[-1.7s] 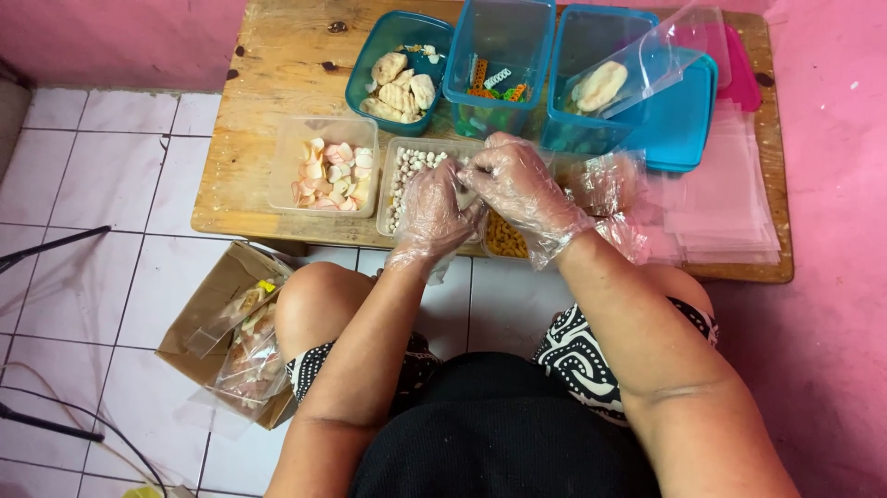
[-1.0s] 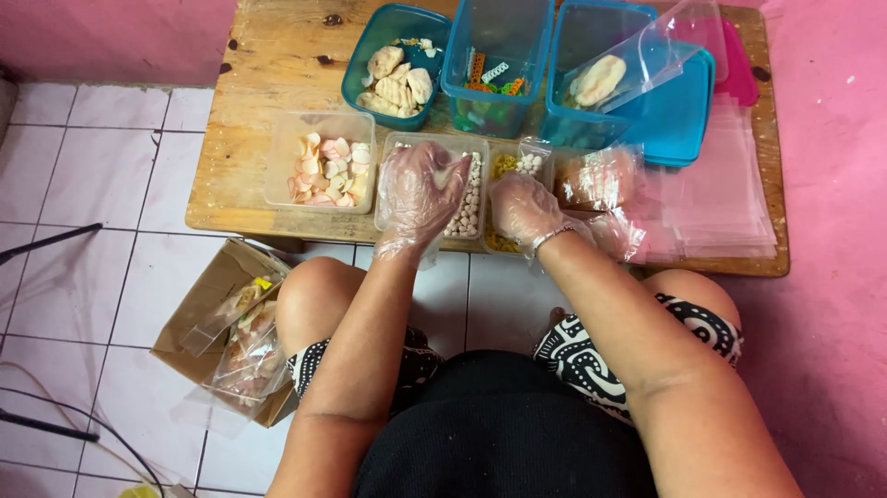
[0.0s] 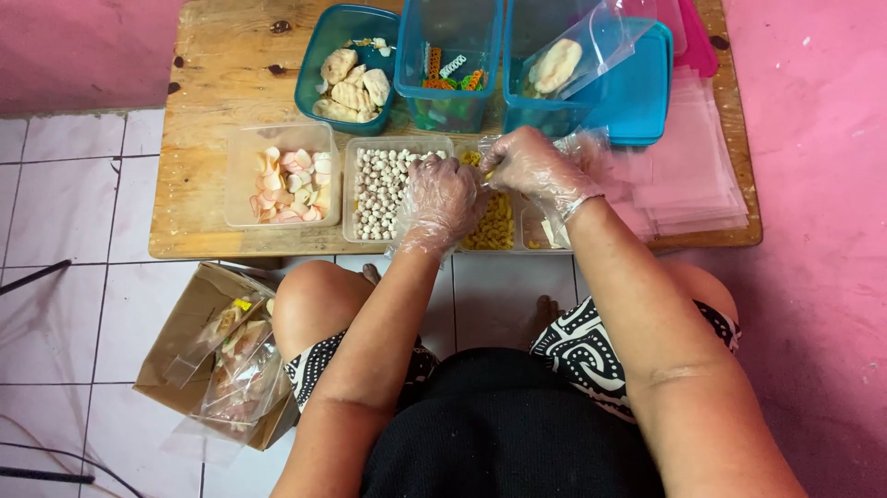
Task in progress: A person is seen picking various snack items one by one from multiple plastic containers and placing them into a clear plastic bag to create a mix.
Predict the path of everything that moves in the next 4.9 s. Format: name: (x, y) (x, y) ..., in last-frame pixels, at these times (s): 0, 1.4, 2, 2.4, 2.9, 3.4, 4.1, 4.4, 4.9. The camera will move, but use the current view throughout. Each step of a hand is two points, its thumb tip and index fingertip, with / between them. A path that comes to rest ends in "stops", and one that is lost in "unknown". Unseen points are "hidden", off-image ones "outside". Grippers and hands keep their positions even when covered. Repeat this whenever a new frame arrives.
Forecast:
small clear bag of yellow macaroni: (474, 180) (464, 159) (464, 175) (483, 178) (482, 178) (478, 183) (473, 166) (461, 168) (457, 172)
left hand: (484, 194)/(467, 185) (487, 161)/(476, 161) (476, 185)/(468, 182) (486, 196)/(477, 196) (493, 195)/(480, 190) (497, 193)/(481, 180) (494, 171)/(488, 156) (477, 166)/(475, 155) (464, 172)/(454, 156)
right hand: (497, 187)/(485, 173) (499, 170)/(494, 166) (485, 180)/(481, 178) (505, 178)/(492, 164) (492, 169)/(483, 166) (484, 166)/(479, 159) (504, 171)/(500, 164) (486, 194)/(482, 179) (493, 179)/(483, 178)

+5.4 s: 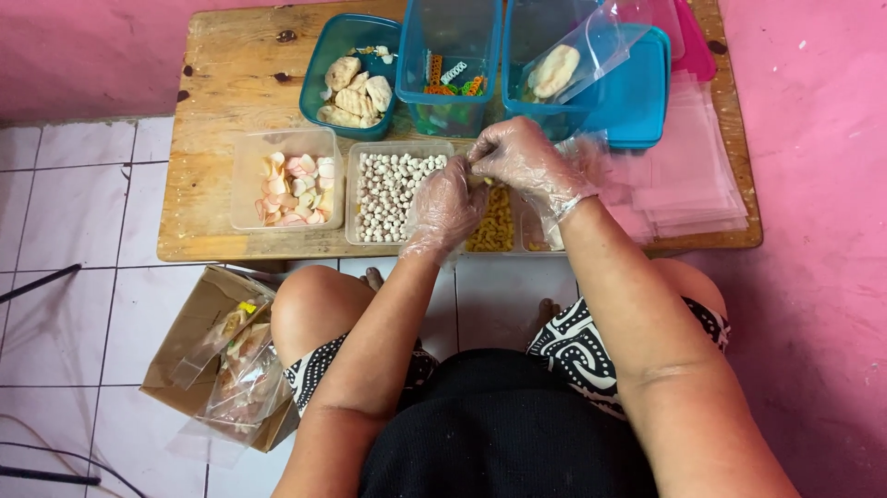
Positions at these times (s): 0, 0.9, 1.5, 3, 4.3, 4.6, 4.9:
left hand: (483, 191)/(467, 177) (480, 186)/(470, 174) (479, 175)/(472, 168) (459, 181)/(461, 177) (466, 192)/(468, 188) stops

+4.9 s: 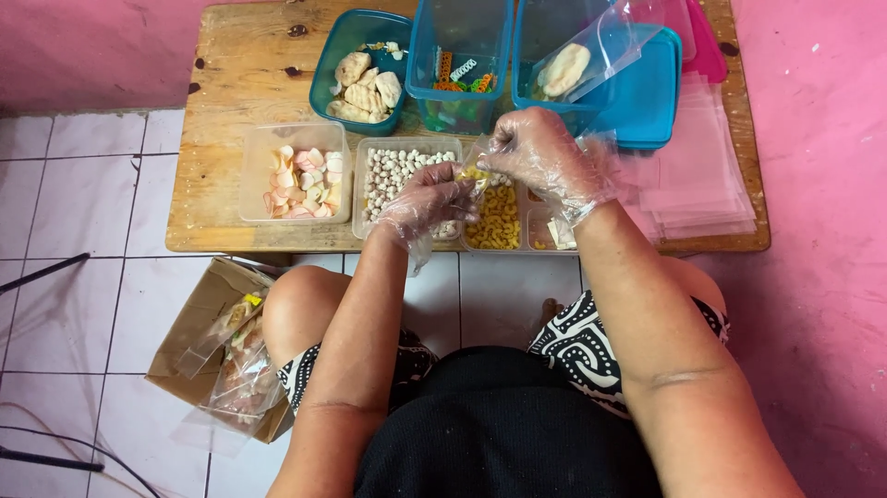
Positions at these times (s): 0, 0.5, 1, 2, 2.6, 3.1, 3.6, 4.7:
small clear bag of yellow macaroni: (478, 178) (488, 171) (475, 185) (431, 166) (479, 179) (485, 179) (486, 179) (447, 164)
left hand: (473, 181)/(472, 183) (458, 175)/(456, 167) (494, 203)/(482, 158) (451, 159)/(436, 160) (488, 198)/(477, 173) (496, 189)/(485, 185) (500, 195)/(483, 187) (476, 158)/(457, 149)
right hand: (487, 162)/(495, 158) (494, 159)/(504, 159) (470, 184)/(485, 181) (484, 188)/(492, 200) (496, 169)/(495, 165) (501, 175)/(492, 170) (492, 163)/(485, 160) (471, 207)/(476, 205)

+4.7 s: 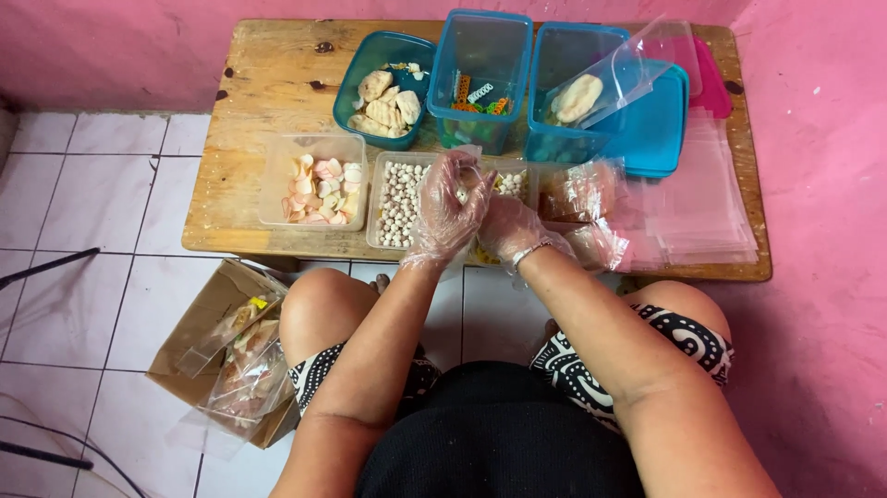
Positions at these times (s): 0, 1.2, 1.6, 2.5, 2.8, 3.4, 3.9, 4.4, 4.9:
small clear bag of yellow macaroni: (466, 177) (502, 196) (499, 197) (489, 198) (493, 194) (484, 217) (488, 194) (509, 191) (507, 185)
left hand: (494, 173)/(476, 164) (518, 209)/(499, 200) (514, 204)/(499, 199) (505, 199)/(493, 192) (511, 212)/(503, 201) (492, 233)/(501, 215) (501, 224)/(500, 202) (513, 207)/(515, 198) (513, 205)/(510, 189)
right hand: (480, 221)/(484, 220) (514, 183)/(504, 184) (502, 189)/(501, 185) (489, 194)/(491, 190) (502, 189)/(506, 187) (480, 214)/(493, 221) (491, 195)/(501, 200) (528, 184)/(530, 180) (522, 174)/(522, 170)

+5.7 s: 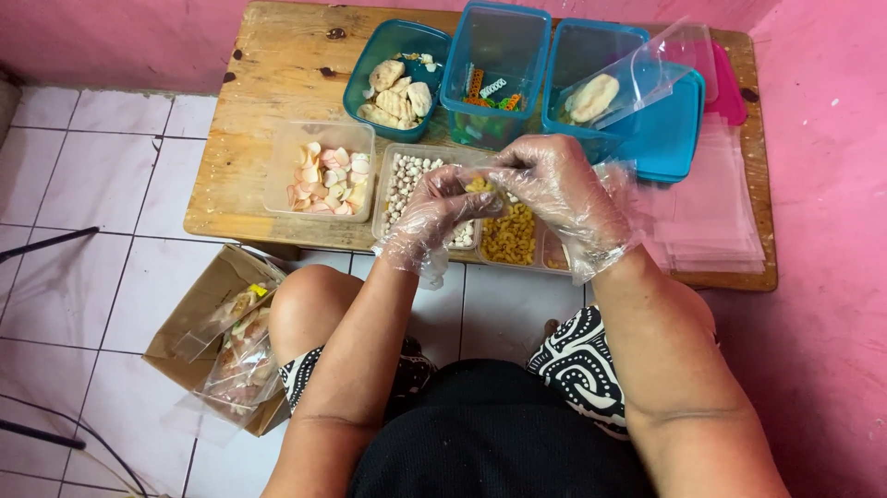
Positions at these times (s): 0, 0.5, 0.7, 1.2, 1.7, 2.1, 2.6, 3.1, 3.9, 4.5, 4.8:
small clear bag of yellow macaroni: (482, 187) (494, 195) (493, 193) (494, 198) (489, 193) (485, 194) (484, 184) (504, 168) (510, 178) stops
left hand: (490, 195)/(488, 179) (486, 177)/(482, 174) (488, 178)/(481, 175) (491, 185)/(484, 180) (485, 176)/(485, 173) (484, 176)/(480, 177) (485, 170)/(480, 170) (463, 143)/(463, 142) (408, 137)/(406, 136) (493, 144)/(499, 144) (537, 177)/(540, 166)
right hand: (489, 178)/(490, 169) (498, 174)/(500, 169) (499, 178)/(503, 175) (498, 187)/(499, 182) (505, 181)/(503, 180) (499, 184)/(501, 179) (500, 175)/(503, 168) (516, 148)/(521, 141) (532, 154)/(523, 141) (686, 149)/(686, 141) (680, 183)/(684, 183)

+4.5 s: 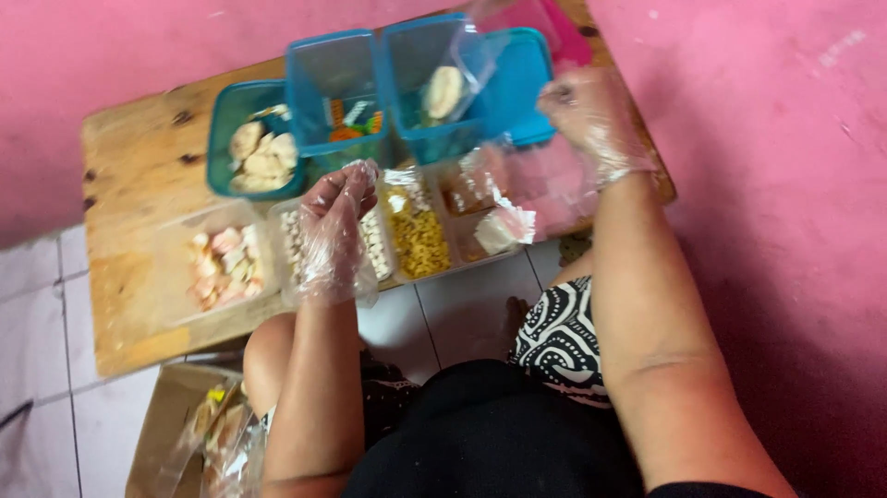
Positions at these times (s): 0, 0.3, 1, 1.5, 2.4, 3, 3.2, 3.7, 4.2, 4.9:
large clear zip bag of mixed snacks: (463, 69) (463, 69) (463, 69) (467, 48) (450, 53) (421, 104) (437, 110) (455, 125) (432, 157) (337, 114)
left hand: (356, 174)/(365, 170) (415, 186)/(416, 174) (454, 215)/(442, 200) (446, 214)/(438, 196) (360, 153)/(346, 138) (341, 139)/(380, 126) (351, 146)/(383, 134) (393, 166)/(385, 149) (454, 208)/(375, 119) (351, 157)/(288, 87)
right hand: (544, 107)/(542, 99) (553, 139)/(558, 137) (489, 127)/(519, 108) (470, 74)/(480, 52) (506, 97)/(513, 86) (498, 142)/(498, 105) (520, 109)/(529, 66) (514, 104)/(520, 100) (446, 156)/(448, 147) (404, 193)/(394, 171)

